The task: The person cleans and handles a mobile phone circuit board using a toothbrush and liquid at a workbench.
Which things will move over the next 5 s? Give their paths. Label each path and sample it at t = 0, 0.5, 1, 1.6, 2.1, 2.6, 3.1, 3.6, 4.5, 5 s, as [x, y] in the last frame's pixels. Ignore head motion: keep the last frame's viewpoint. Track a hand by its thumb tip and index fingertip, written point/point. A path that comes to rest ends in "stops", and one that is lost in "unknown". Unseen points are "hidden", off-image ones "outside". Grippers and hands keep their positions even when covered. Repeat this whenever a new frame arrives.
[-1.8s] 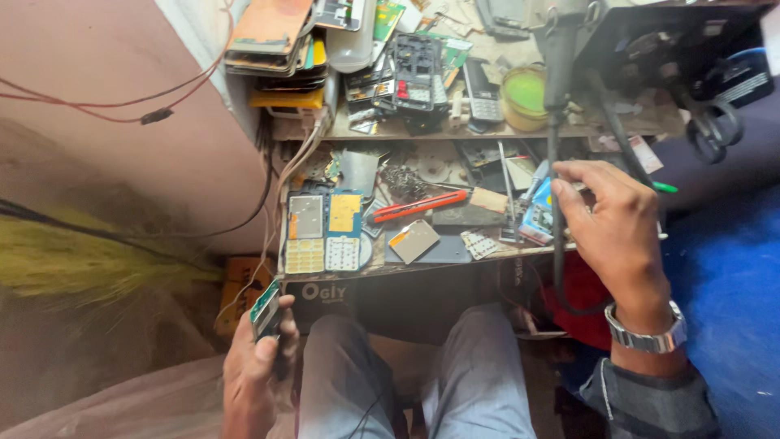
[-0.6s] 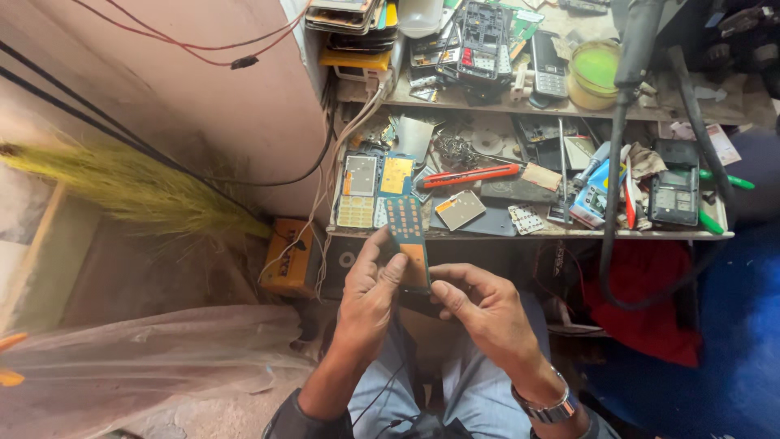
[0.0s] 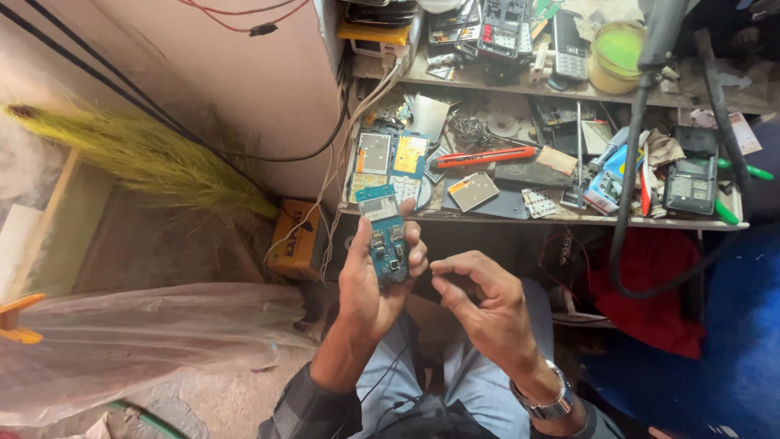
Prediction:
blue phone circuit board: [384, 234] [413, 251] [428, 268] [444, 276] [444, 255] [446, 263] [430, 304] [354, 231] [354, 178] [365, 164]
left hand: [360, 218]/[410, 203] [385, 233]/[439, 226] [403, 254]/[446, 262] [446, 307]/[424, 222] [413, 263]/[400, 220] [413, 273]/[407, 226] [422, 299]/[430, 286] [340, 229]/[342, 211] [356, 183]/[341, 152] [379, 180]/[347, 145]
right hand: [436, 284]/[434, 268] [458, 252]/[459, 229] [458, 245]/[449, 224] [476, 263]/[473, 243] [486, 264]/[477, 243] [496, 261]/[481, 244] [460, 285]/[449, 273] [533, 231]/[524, 209] [573, 192]/[572, 170] [526, 159]/[534, 134]

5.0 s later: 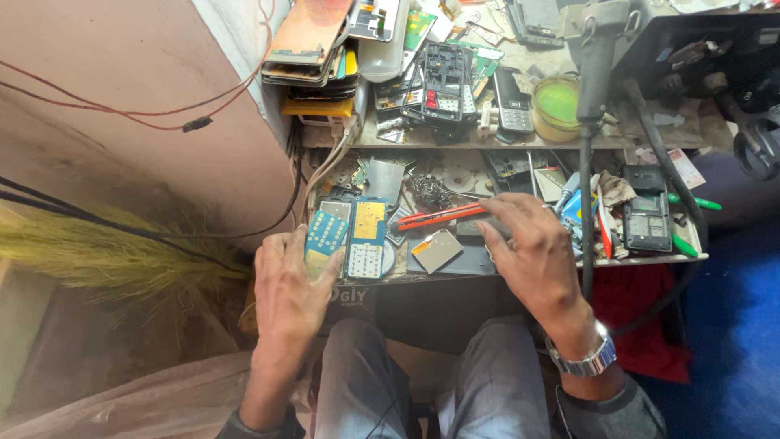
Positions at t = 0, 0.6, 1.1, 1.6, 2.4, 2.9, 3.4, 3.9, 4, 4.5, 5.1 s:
blue phone circuit board: [323, 243] [324, 248] [326, 248] [328, 254] [460, 366] [484, 399] [489, 405] stops
small pale yellow eraser: hidden hidden hidden hidden [503, 362] [515, 396] [507, 412] [507, 416] [507, 413] [499, 422] [500, 423]
left hand: [338, 257]/[302, 225] [342, 257]/[298, 223] [342, 260]/[299, 222] [346, 263]/[291, 217] [468, 385]/[455, 343] [487, 424]/[480, 378] [491, 428]/[486, 378] stops
right hand: [483, 225]/[487, 201] [645, 200]/[650, 191] [502, 201]/[501, 189] [494, 184]/[500, 186] [512, 369]/[503, 354] [514, 405]/[515, 388] [507, 419]/[511, 405] [507, 422]/[512, 410] [509, 419]/[513, 406] [502, 430]/[506, 419] [501, 426]/[506, 419]

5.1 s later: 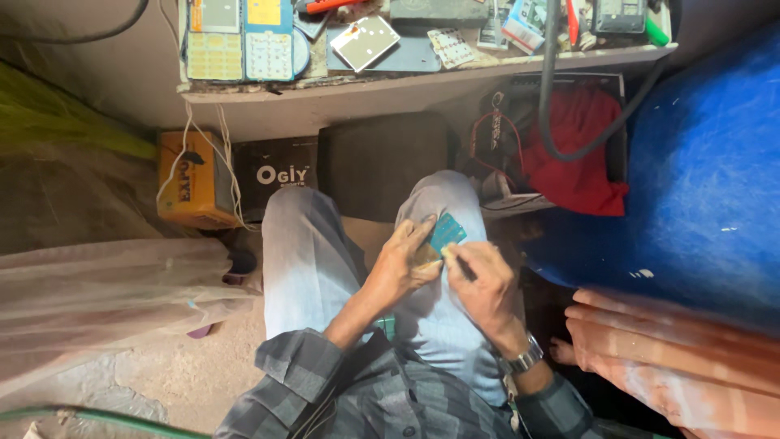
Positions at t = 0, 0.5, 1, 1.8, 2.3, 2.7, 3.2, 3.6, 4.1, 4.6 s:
small pale yellow eraser: [447, 252] [449, 252] [455, 247] [463, 239] [481, 239] [443, 243] [474, 226] [491, 228] [510, 240] [501, 235]
right hand: [449, 256]/[454, 247] [451, 258]/[455, 246] [455, 257]/[461, 246] [464, 248]/[468, 234] [477, 240]/[485, 228] [446, 249]/[450, 239] [473, 230]/[479, 218] [489, 237]/[491, 219] [518, 233]/[520, 231] [507, 235]/[506, 235]

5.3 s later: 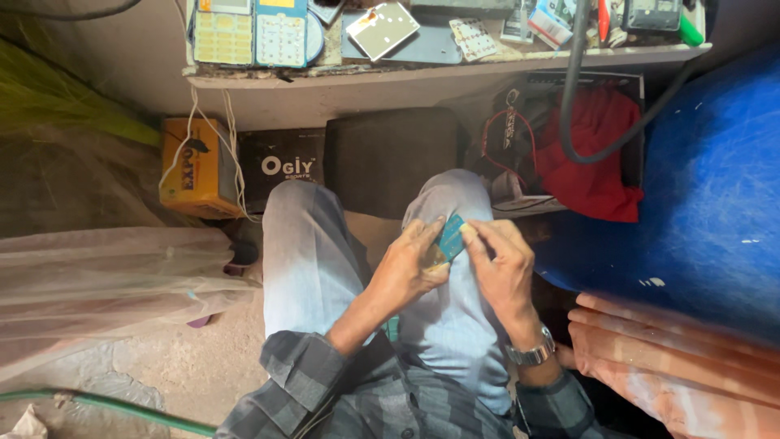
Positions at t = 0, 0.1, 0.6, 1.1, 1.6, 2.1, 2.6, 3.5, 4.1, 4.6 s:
small pale yellow eraser: [466, 228] [464, 230] [454, 239] [450, 242] [460, 232] [464, 230] [475, 226] [450, 244] [457, 243] [451, 248]
right hand: [466, 233]/[471, 221] [465, 235]/[469, 222] [455, 244]/[460, 231] [453, 246]/[458, 237] [462, 238]/[466, 227] [467, 235]/[471, 227] [475, 231]/[479, 220] [457, 250]/[457, 239] [460, 249]/[462, 235] [457, 255]/[457, 240]

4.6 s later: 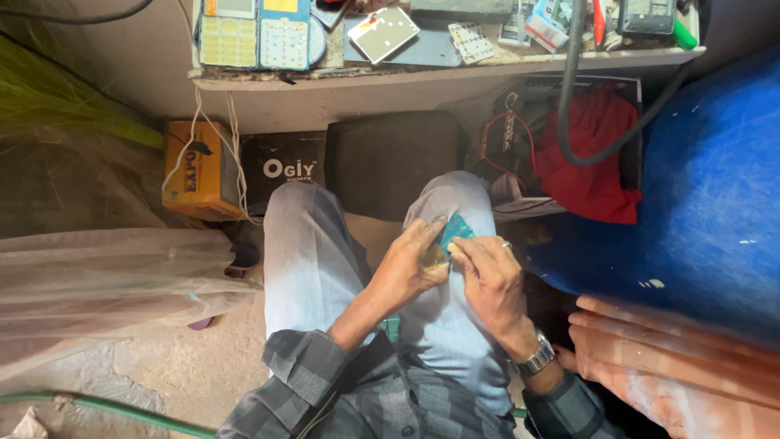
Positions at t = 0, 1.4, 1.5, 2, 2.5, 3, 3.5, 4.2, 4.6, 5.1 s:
small pale yellow eraser: [452, 248] [470, 225] [473, 220] [459, 222] [450, 225] [443, 232] [449, 226] [475, 218] [460, 221] [469, 213]
right hand: [458, 254]/[459, 239] [471, 230]/[477, 221] [473, 223]/[478, 215] [460, 224]/[465, 218] [453, 229]/[456, 223] [448, 235]/[449, 224] [456, 229]/[457, 220] [476, 219]/[480, 212] [463, 222]/[465, 217] [471, 214]/[476, 208]

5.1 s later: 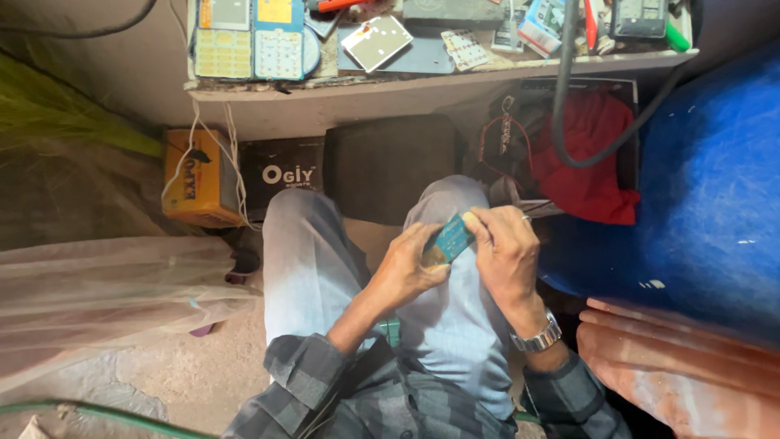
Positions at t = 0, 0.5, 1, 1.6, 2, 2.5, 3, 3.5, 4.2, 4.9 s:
small pale yellow eraser: [468, 217] [446, 231] [443, 242] [448, 248] [478, 251] [454, 240] [454, 234] [449, 236] [441, 249] [476, 235]
right hand: [470, 218]/[475, 212] [450, 233]/[452, 223] [451, 245]/[446, 232] [454, 247]/[451, 236] [480, 252]/[484, 242] [462, 244]/[461, 232] [461, 237]/[459, 227] [457, 241]/[457, 230] [450, 255]/[448, 243] [480, 240]/[485, 231]

